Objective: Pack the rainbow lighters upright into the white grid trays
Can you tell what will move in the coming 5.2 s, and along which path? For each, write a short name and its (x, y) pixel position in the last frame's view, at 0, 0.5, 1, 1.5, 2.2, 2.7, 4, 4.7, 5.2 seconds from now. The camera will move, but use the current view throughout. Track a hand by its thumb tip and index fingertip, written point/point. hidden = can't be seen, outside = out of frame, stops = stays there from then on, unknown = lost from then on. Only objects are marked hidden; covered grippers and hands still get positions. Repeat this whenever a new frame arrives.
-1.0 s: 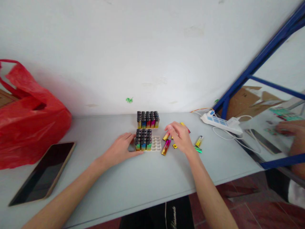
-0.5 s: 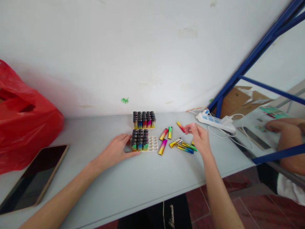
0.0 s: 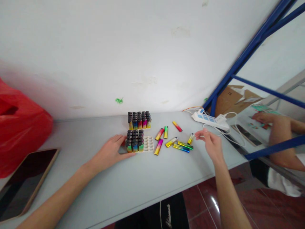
silver and gold lighter: (191, 139) (190, 139) (189, 134) (158, 119) (157, 130) (152, 132) (144, 137) stops
green and gold lighter: (185, 145) (185, 145) (185, 145) (185, 145) (185, 145) (185, 145) (184, 144) (194, 131) (157, 126)
right hand: (204, 129)/(195, 136) (194, 132)/(195, 135) (185, 128)/(186, 128) (153, 117)/(156, 125) (151, 128)/(158, 137) (147, 132)/(149, 136) (189, 145)/(188, 143) (197, 128)/(195, 127) (151, 122)/(155, 131)

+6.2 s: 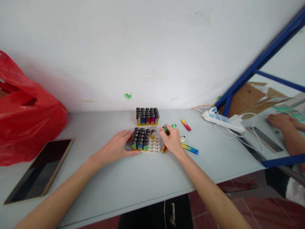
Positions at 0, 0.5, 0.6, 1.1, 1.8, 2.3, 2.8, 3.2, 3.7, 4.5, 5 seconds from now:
green and gold lighter: (166, 130) (160, 128) (158, 134) (154, 137) stops
red and gold lighter: (186, 125) (186, 125) (186, 125) (186, 125) (185, 124) (187, 115) (164, 129) (165, 132) (166, 133) (157, 139) (155, 140)
right hand: (159, 128)/(166, 135) (157, 129)/(160, 134) (155, 132)/(158, 136) (153, 139)/(153, 137) (185, 125)/(188, 125) (193, 112)/(192, 113) (158, 126)/(159, 132) (158, 131)/(165, 139) (159, 131)/(166, 138) (154, 137)/(158, 141) (151, 142)/(154, 142)

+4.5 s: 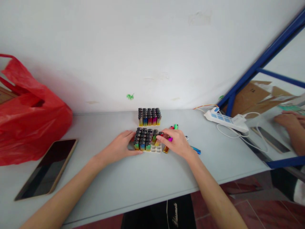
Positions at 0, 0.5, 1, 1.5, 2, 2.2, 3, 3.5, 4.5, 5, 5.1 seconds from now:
green and gold lighter: (176, 127) (176, 127) (176, 127) (176, 127) (176, 127) (176, 127) (180, 123) (180, 124) (170, 123) (159, 135) (157, 137)
right hand: (157, 137)/(160, 141) (154, 142)/(157, 142) (153, 142)/(156, 141) (176, 121)/(172, 128) (184, 117)/(177, 126) (180, 119)/(177, 123) (176, 125)/(175, 123) (178, 116)/(179, 126) (169, 119)/(163, 131) (160, 133)/(160, 135) (157, 136)/(158, 138)

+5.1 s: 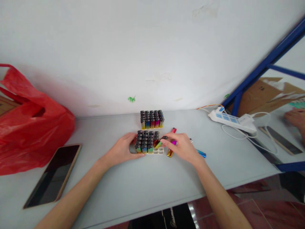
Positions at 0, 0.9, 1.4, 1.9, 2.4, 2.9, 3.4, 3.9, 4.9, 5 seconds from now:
blue and gold lighter: (202, 153) (202, 153) (198, 151) (211, 148) (174, 131) (173, 135) (172, 134) (163, 143) (155, 147) (155, 147)
right hand: (161, 140)/(161, 142) (184, 128)/(184, 131) (199, 152)/(199, 147) (211, 139)/(207, 139) (164, 124)/(171, 134) (164, 131)/(170, 139) (164, 130)/(168, 136) (160, 140)/(170, 147) (181, 132)/(179, 133) (186, 141)/(185, 136)

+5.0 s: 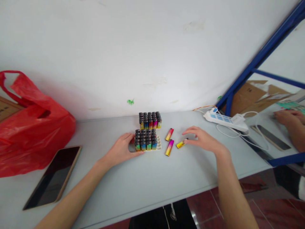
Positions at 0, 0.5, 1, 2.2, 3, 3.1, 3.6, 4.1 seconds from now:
silver and gold lighter: (182, 143) (189, 134) (168, 126) (170, 128) (159, 133) stops
right hand: (183, 140)/(181, 136) (189, 129)/(187, 128) (160, 123)/(168, 131) (161, 127)/(166, 134) (158, 134)/(161, 137) (157, 134)/(161, 137) (172, 126)/(169, 125) (171, 136)/(170, 133)

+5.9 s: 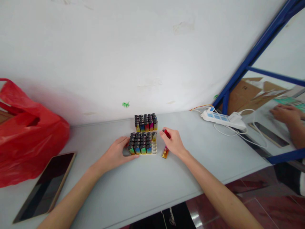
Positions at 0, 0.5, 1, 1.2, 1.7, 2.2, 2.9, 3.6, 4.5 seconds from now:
red and gold lighter: (167, 133) (159, 135) (155, 138) stops
magenta and gold lighter: (165, 151) (165, 151) (165, 151) (165, 151) (170, 144) (164, 127) (167, 133) (163, 135) (155, 142)
right hand: (159, 132)/(166, 139) (158, 132)/(162, 138) (154, 141)/(156, 143) (156, 140)/(163, 145) (170, 145)/(168, 138) (159, 125)/(163, 132) (160, 131)/(168, 139) (160, 136)/(161, 138) (153, 148)/(158, 149)

